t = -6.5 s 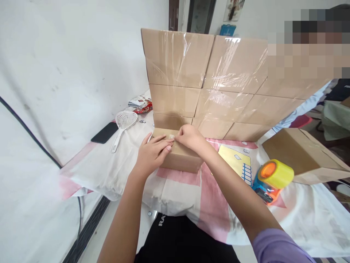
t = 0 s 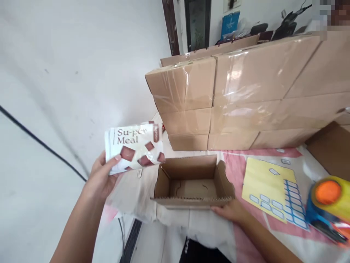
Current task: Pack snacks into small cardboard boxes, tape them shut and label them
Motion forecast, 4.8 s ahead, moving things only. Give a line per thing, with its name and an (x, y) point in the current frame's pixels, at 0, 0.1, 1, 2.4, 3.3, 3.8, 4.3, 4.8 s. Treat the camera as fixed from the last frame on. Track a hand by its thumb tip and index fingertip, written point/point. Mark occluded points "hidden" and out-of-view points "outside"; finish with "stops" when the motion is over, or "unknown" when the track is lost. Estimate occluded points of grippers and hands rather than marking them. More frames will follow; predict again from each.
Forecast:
white Su-per Meal snack pouches: (135, 148) (141, 158) (164, 158) (186, 178) (186, 178) hidden hidden hidden
left hand: (123, 154)/(116, 150) (130, 173)/(126, 165) (164, 163)/(154, 152) (196, 170)/(196, 166) (161, 185)/(155, 174) (176, 187)/(179, 179) (200, 204)/(192, 180) (198, 203)/(190, 183)

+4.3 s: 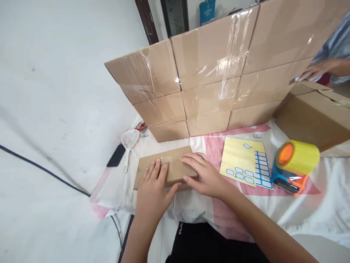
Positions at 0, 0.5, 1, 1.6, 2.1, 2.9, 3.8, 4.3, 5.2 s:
small cardboard box: (167, 168) (169, 173) (168, 175) (168, 178) (168, 183) (164, 187) stops
orange and blue tape dispenser with yellow roll: (294, 167) (294, 167) (293, 169) (283, 157) (246, 171) (236, 186) (243, 188) (245, 193) (243, 191)
left hand: (177, 182)/(168, 162) (177, 181)/(168, 165) (176, 180)/(169, 163) (177, 180)/(170, 165) (177, 181)/(170, 169) (233, 216)/(235, 217) (251, 239)/(224, 212) (250, 236)/(224, 216) (249, 244)/(224, 219)
right hand: (185, 178)/(180, 162) (308, 194)/(317, 183) (301, 170)/(302, 162) (272, 159)/(273, 160) (250, 170)/(242, 165) (258, 181)/(249, 194) (277, 179)/(257, 188) (278, 183)/(258, 193) (269, 176)/(253, 181)

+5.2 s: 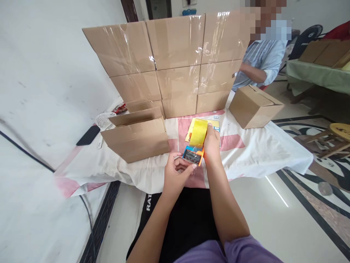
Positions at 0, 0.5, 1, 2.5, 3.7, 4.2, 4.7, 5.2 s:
orange and blue tape dispenser with yellow roll: (197, 141) (197, 142) hidden (197, 143) (197, 143) (195, 143) (233, 132) (243, 131)
strip of clear tape: hidden hidden hidden hidden (183, 162) (179, 161) (161, 160) (159, 157)
left hand: (195, 165)/(182, 156) (196, 166)/(182, 155) (192, 161)/(183, 155) (189, 160)/(182, 157) (189, 161)/(178, 161) (188, 162)/(178, 162) (165, 161)/(156, 163) (162, 159)/(153, 154)

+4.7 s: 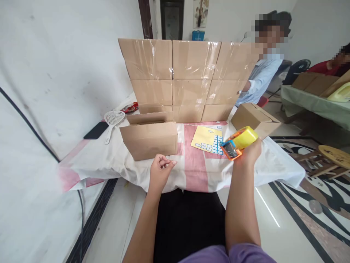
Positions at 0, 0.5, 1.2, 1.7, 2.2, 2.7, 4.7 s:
small cardboard box: (150, 137) (150, 137) (150, 137) (155, 138) (156, 138) (155, 141) (156, 143)
orange and blue tape dispenser with yellow roll: (239, 142) (246, 143) stops
strip of clear tape: (171, 161) (171, 158) (173, 164) (176, 152) (164, 121) (152, 121) (151, 131)
left hand: (175, 163)/(165, 164) (173, 160)/(164, 155) (172, 165)/(165, 156) (148, 135)/(151, 131) (153, 127)/(149, 113) (146, 132)/(146, 123) (144, 137)/(152, 134)
right hand: (258, 135)/(245, 135) (246, 132)/(248, 136) (176, 162)/(175, 166) (181, 150)/(182, 155) (164, 122)/(172, 128) (152, 120)/(155, 123) (152, 126)/(154, 128)

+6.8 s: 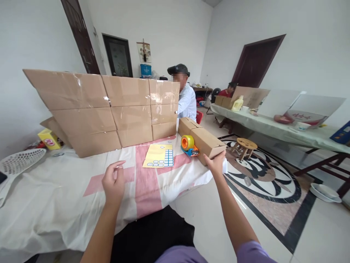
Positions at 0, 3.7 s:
yellow snack box: (49, 140) outside
left hand: (121, 166)/(124, 162) outside

